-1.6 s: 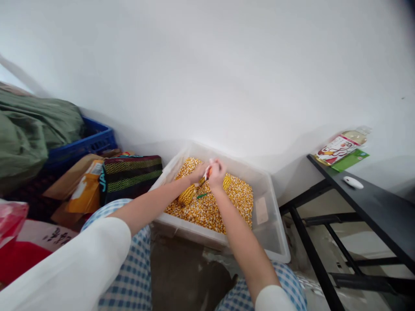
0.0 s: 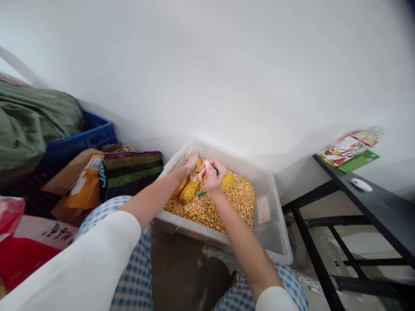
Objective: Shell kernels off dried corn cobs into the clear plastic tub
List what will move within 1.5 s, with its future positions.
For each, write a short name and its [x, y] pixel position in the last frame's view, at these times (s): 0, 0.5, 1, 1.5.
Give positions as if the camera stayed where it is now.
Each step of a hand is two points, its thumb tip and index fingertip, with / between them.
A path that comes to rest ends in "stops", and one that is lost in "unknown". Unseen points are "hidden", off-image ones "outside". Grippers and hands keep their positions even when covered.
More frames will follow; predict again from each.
orange-handled screwdriver: [204, 172] [221, 169] [214, 169] [224, 168]
left hand: [201, 154]/[202, 161] [207, 156]/[208, 167] [204, 159]/[206, 164] [209, 159]/[209, 170]
right hand: [207, 164]/[204, 176] [231, 154]/[228, 163] [221, 155]/[219, 164] [238, 153]/[234, 161]

